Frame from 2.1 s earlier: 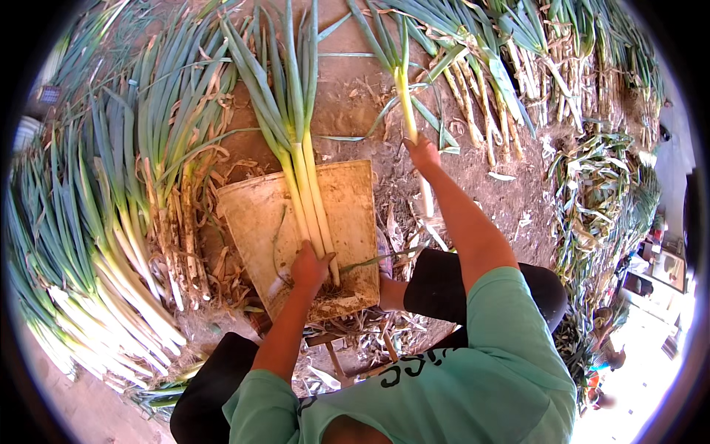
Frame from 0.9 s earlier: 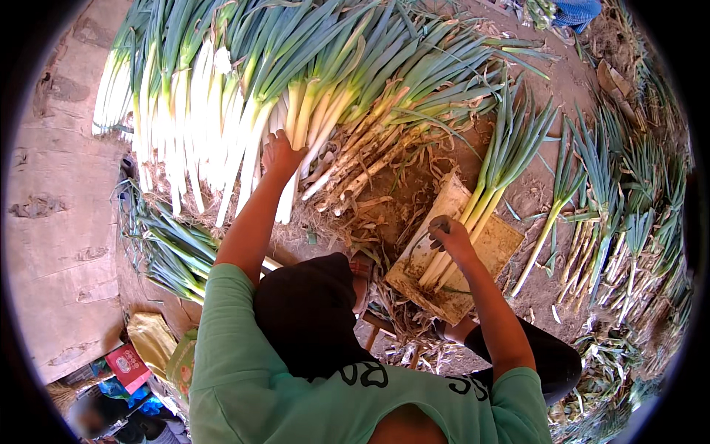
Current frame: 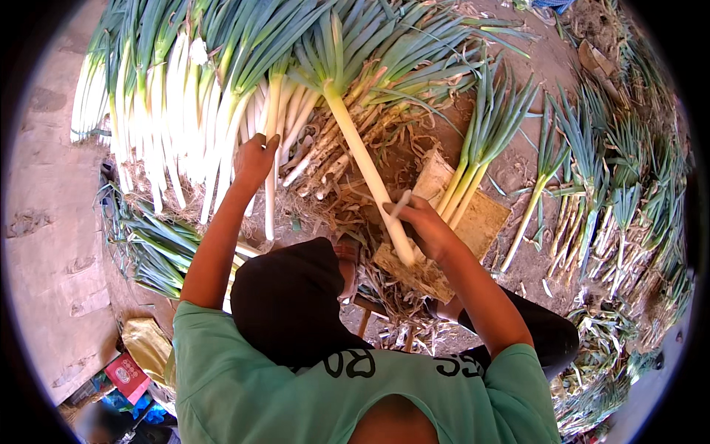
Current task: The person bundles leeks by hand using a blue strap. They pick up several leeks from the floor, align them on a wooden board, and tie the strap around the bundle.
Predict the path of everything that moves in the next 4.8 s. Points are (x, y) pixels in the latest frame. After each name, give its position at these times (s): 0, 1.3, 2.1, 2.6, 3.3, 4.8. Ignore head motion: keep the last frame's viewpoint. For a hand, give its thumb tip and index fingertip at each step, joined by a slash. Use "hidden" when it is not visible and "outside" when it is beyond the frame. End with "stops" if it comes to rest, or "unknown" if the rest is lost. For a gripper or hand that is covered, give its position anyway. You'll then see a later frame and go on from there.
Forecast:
thick leek: (342, 117) (531, 167) (525, 185) (477, 198) (474, 195) (475, 187)
thin white leek: (273, 111) (297, 127) stops
left hand: (280, 140)/(264, 147) (441, 247)/(449, 241) (421, 248)/(437, 243) (421, 246)/(436, 243) (428, 260)/(431, 245) (423, 258)/(428, 244)
right hand: (388, 205)/(384, 199) (505, 209)/(499, 209) (501, 214)/(496, 214) (450, 234)/(450, 239) (439, 244)/(442, 248) (461, 185)/(480, 188)

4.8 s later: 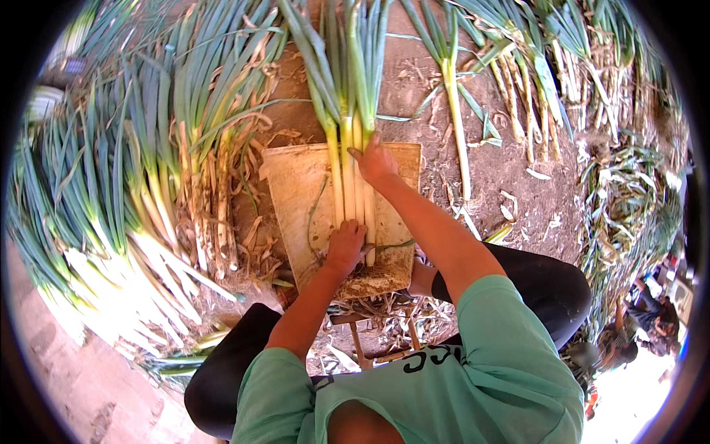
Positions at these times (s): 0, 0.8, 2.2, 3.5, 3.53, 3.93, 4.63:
long peeled leek: hidden hidden (104, 260) (115, 249) (117, 242) (154, 165) (303, 124)
left hand: (368, 246)/(362, 230) (342, 254)/(336, 246) (123, 258)/(109, 262) (143, 288)/(133, 291) (143, 287)/(132, 289) (164, 233)/(147, 229) (319, 172)/(300, 163)
right hand: (351, 149)/(379, 132) (338, 168)/(385, 135) (347, 164)/(391, 131) (346, 166)/(391, 132) (345, 166)/(391, 133) (340, 169)/(387, 137) (337, 174)/(384, 139)

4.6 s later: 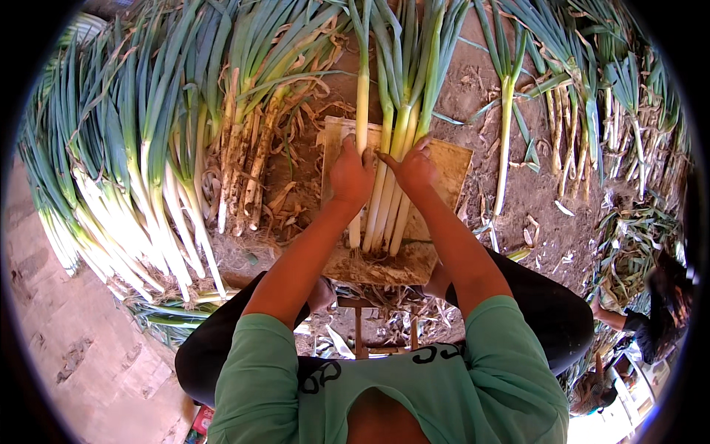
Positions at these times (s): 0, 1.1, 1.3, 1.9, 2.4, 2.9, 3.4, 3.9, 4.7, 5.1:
long peeled leek: (363, 100) (380, 117) (366, 110) (370, 132) (369, 137) (373, 135) stops
left hand: (368, 151)/(350, 137) (375, 165)/(369, 153) (366, 167)/(358, 154) (369, 178)/(362, 168) (372, 184)/(363, 173) (376, 184)/(363, 174) (371, 198)/(367, 188) (377, 197)/(371, 185) (363, 231)/(357, 217) (362, 232)/(360, 224)

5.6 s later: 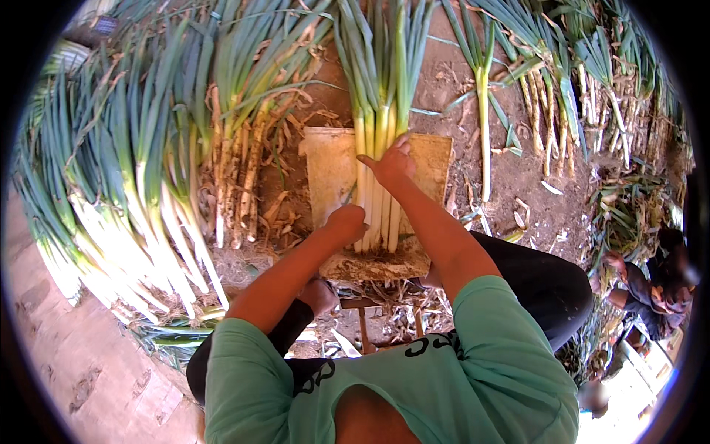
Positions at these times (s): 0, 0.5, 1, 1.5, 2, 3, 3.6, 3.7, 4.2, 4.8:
pale peeled leek: hidden (135, 192) (139, 198) (146, 131) (337, 60) (221, 111) (221, 111) (221, 111) (221, 111) hidden
long leafy leek: hidden (90, 251) (90, 251) hidden hidden (145, 191) (222, 180) stops
leek with a withered leaf: hidden hidden hidden hidden hidden hidden (102, 202) (102, 204) (101, 195) (70, 249)
left hand: (365, 229)/(355, 227) (181, 231)/(178, 229) (151, 222)/(148, 226) (158, 181)/(154, 178) (351, 107)/(332, 98) (156, 228)/(149, 230) (127, 242)/(117, 242) (126, 241)/(116, 242) (141, 232)/(140, 239) (99, 253)/(96, 258)
right hand: (362, 159)/(412, 134) (370, 156)/(415, 133) (376, 154)/(421, 131) (369, 157)/(418, 133) (365, 161)/(415, 136) (375, 154)/(421, 131) stops

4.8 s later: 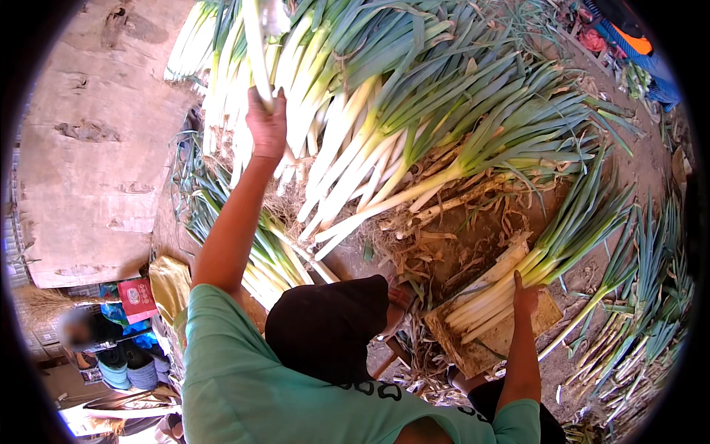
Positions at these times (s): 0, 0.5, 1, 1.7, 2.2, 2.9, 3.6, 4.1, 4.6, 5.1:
leek with a withered leaf: (255, 50) (433, 155) stops
large thick leek: hidden (307, 86) (316, 81) (327, 96) (371, 83) (449, 254) (446, 338) (431, 370) (462, 373) (460, 259)
large thick leek: hidden (321, 95) (328, 88) (339, 102) (387, 93) (468, 235) (467, 321) (509, 348) (486, 351) (465, 251)
left hand: (282, 92)/(270, 91) (306, 111)/(294, 94) (312, 97)/(301, 93) (339, 119)/(332, 114) (390, 116)/(378, 105) (482, 178)/(470, 175) (411, 178)/(405, 168) (309, 143)/(287, 135) (495, 295)/(513, 292) (480, 231)/(469, 227)
right hand: (516, 273)/(547, 286) (516, 275)/(548, 287) (517, 276)/(549, 287) (516, 274)/(549, 286) (545, 261)/(541, 260) (450, 379)/(472, 365) outside/(497, 442) outside/(504, 440) outside/(465, 422) (451, 358)/(476, 342)

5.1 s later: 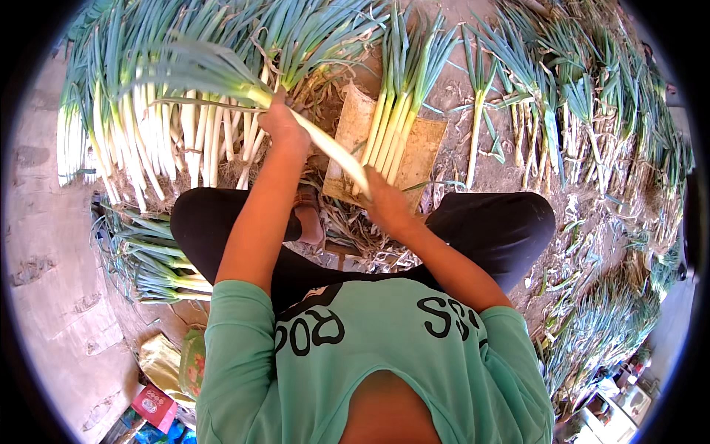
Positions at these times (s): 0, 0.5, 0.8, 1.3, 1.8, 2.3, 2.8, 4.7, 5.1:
large thick leek: (277, 109) (363, 44) (371, 90) (364, 101) (363, 114) (363, 117) (363, 109) (358, 98) (359, 101)
large thick leek: (284, 107) (377, 46) (380, 90) (375, 99) (376, 112) stops
left hand: (282, 88)/(279, 95) (360, 80)/(358, 78) (365, 139)/(366, 133) (355, 158)/(356, 162) (357, 166)/(354, 164) (351, 181)/(343, 172) (348, 171)/(344, 168) (347, 155)/(337, 154) (350, 162)/(336, 155)
right hand: (360, 199)/(366, 171) (359, 133)/(366, 117) (363, 156)/(365, 148) (360, 155)/(361, 158) (365, 154)/(366, 160) (357, 178)/(363, 184) (354, 163)/(357, 166) (372, 115)/(369, 105) (371, 108)/(372, 94)

